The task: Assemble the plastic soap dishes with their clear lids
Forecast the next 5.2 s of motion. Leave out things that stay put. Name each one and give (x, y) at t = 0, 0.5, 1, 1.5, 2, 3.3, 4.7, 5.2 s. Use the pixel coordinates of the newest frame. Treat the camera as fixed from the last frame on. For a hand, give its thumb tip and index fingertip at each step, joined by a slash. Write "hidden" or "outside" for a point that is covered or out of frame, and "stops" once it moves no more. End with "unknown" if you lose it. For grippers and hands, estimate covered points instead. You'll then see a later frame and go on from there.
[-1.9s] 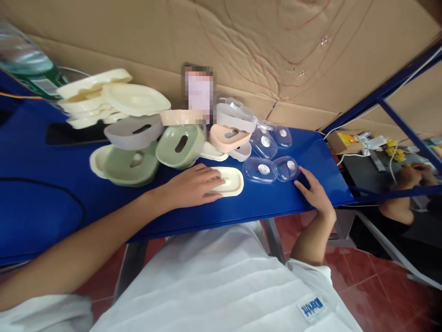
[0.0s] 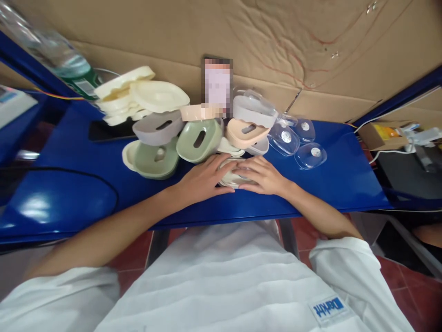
cream soap dish base: (233, 175) (233, 180) (232, 181) (233, 182) (237, 178) (238, 179) (242, 162) (235, 170)
clear lid with sticker: (239, 171) (238, 176) (232, 177) (234, 178) (241, 175) (241, 176) (288, 175) (288, 175)
grey slotted soap dish: (258, 147) (258, 147) (258, 147) (258, 147) (258, 147) (258, 147) (247, 182) (272, 194)
left hand: (231, 188)/(237, 165) (231, 197)/(239, 162) (225, 199)/(241, 167) (222, 193)/(243, 176) (225, 187)/(244, 175) (232, 191)/(241, 163) (229, 178)/(229, 172) (225, 186)/(221, 185)
right hand: (238, 188)/(231, 174) (237, 189)/(230, 171) (236, 198)/(228, 175) (235, 196)/(227, 174) (239, 193)/(229, 166) (242, 193)/(232, 170) (263, 190)/(253, 184) (281, 213)/(275, 202)

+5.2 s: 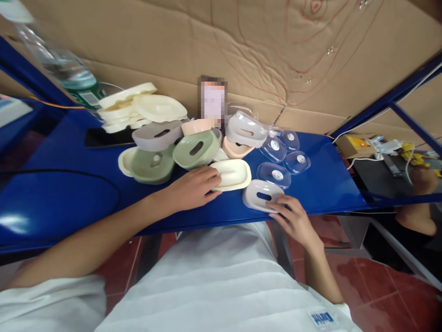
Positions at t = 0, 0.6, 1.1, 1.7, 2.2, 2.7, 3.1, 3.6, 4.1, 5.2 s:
cream soap dish base: (229, 174) (232, 201) (234, 189) hidden hidden hidden hidden hidden hidden hidden
clear lid with sticker: (274, 174) (274, 174) (273, 171) (237, 186) (236, 185) (237, 184) (238, 181) (237, 179) (253, 195) (316, 159)
clear lid with sticker: (297, 162) (297, 162) (297, 162) (297, 162) (297, 162) (299, 161) (288, 174) (287, 169) (290, 173) (290, 173)
grey slotted soap dish: (263, 196) (233, 187) (234, 187) (236, 189) (236, 187) (236, 186) (236, 185) (236, 183) (252, 198) (315, 162)
green slotted soap dish: (153, 163) (153, 163) (153, 163) (153, 163) (153, 163) (153, 163) (153, 163) (153, 163) (153, 163) (187, 208)
cream soap dish base: (125, 161) (125, 161) (125, 161) (125, 161) (125, 161) (125, 161) (125, 161) (125, 161) (125, 161) (167, 193)
left hand: (220, 190)/(216, 189) (223, 208)/(236, 186) (222, 203)/(235, 176) (228, 204)/(238, 175) (226, 202)/(234, 174) (226, 200)/(233, 177) (227, 199)/(232, 179) (226, 198)/(230, 179) (226, 211)/(237, 186) (187, 234)/(176, 197)
right hand: (273, 214)/(266, 203) (241, 204)/(234, 195) (276, 180)/(276, 167) (249, 202)/(240, 188) (250, 199)/(235, 191) (289, 177)/(295, 162) (279, 179)/(276, 163) (268, 162)/(266, 148) (258, 213)/(253, 187) (254, 209)/(248, 190)

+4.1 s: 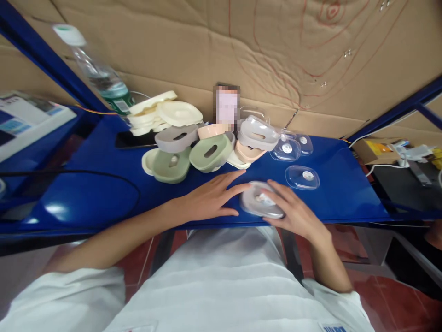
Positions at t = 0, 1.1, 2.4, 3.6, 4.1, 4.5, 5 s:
clear lid with sticker: (264, 198) (330, 164) stops
grey slotted soap dish: (262, 202) (328, 167) stops
green slotted soap dish: (170, 164) (200, 208) (228, 198) stops
cream soap dish base: (148, 162) (183, 193) hidden hidden hidden hidden hidden
green slotted soap dish: (211, 152) (211, 152) (211, 152) (187, 169) (188, 166) (187, 177) (183, 185)
left hand: (236, 214)/(247, 189) (199, 234)/(190, 197) (219, 217)/(222, 200) (199, 195)/(197, 174) (198, 192)/(197, 171) (200, 191)/(196, 180) (202, 193)/(200, 185)
right hand: (268, 217)/(263, 191) (264, 213)/(259, 194) (240, 216)/(233, 202) (249, 214)/(240, 196) stops

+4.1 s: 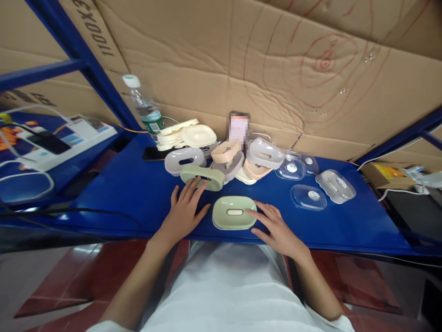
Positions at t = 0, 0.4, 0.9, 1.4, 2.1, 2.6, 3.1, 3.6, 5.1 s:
green slotted soap dish: (235, 212) (236, 213) (236, 212) (237, 210) (237, 211) (237, 211) (238, 211) (238, 210) (238, 200)
green slotted soap dish: (202, 177) (200, 187) (197, 193) (199, 192) (198, 192) (198, 193) (190, 202) (189, 201) (193, 191)
left hand: (207, 202)/(208, 183) (209, 202)/(206, 191) (211, 204)/(210, 196) (211, 204)/(210, 196) (209, 204)/(209, 195) (210, 204)/(210, 195) (199, 215)/(201, 204) (194, 214)/(199, 204) (213, 217)/(225, 208)
right hand: (254, 229)/(247, 209) (254, 228)/(247, 210) (254, 226)/(247, 210) (253, 226)/(248, 210) (253, 225)/(247, 209) (253, 226)/(248, 209) (253, 226)/(248, 208) (253, 226)/(249, 209) (250, 215)/(245, 202)

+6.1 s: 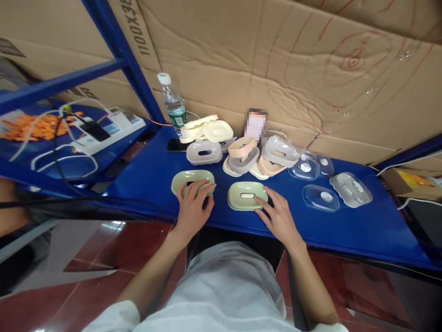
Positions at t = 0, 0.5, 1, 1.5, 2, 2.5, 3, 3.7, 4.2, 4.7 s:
green slotted soap dish: (247, 196) (238, 199) (225, 198) (227, 200) (229, 206) (234, 220) (275, 221) (376, 227) stops
grey slotted soap dish: (243, 162) (244, 160) (244, 193) (245, 196) (259, 196) (259, 184) (260, 184) (262, 185) (223, 203) (240, 196)
cream soap dish base: (230, 169) (230, 169) (230, 169) (230, 169) (230, 169) (230, 169) (230, 169) (230, 169) (251, 185) (256, 204)
left hand: (209, 195)/(215, 187) (228, 210)/(227, 205) (227, 210)/(221, 186) (228, 212)/(218, 185) (216, 220)/(219, 212) (220, 234)/(219, 225) (226, 227)/(227, 210) (247, 205)/(255, 198) (215, 220)/(226, 216) (236, 212)/(242, 207)
right hand: (256, 211)/(253, 199) (245, 175)/(237, 166) (254, 214)/(260, 204) (244, 219)/(244, 212) (267, 219)/(261, 210) (267, 209)/(261, 196) (279, 246)/(279, 232) (308, 209)/(310, 195) (257, 199)/(253, 189) (269, 215)/(262, 203)

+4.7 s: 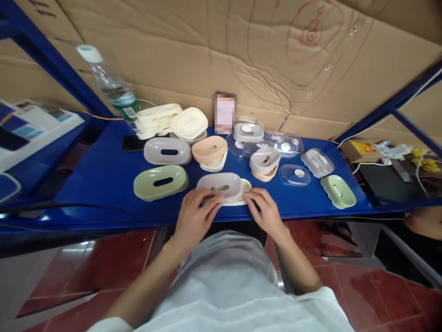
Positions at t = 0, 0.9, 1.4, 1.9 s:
grey slotted soap dish: (219, 187) (236, 190) stops
left hand: (218, 204)/(224, 198) (227, 203)/(231, 194) (226, 204)/(231, 191) (220, 202)/(228, 192)
right hand: (251, 200)/(243, 190) (245, 205)/(247, 181) stops

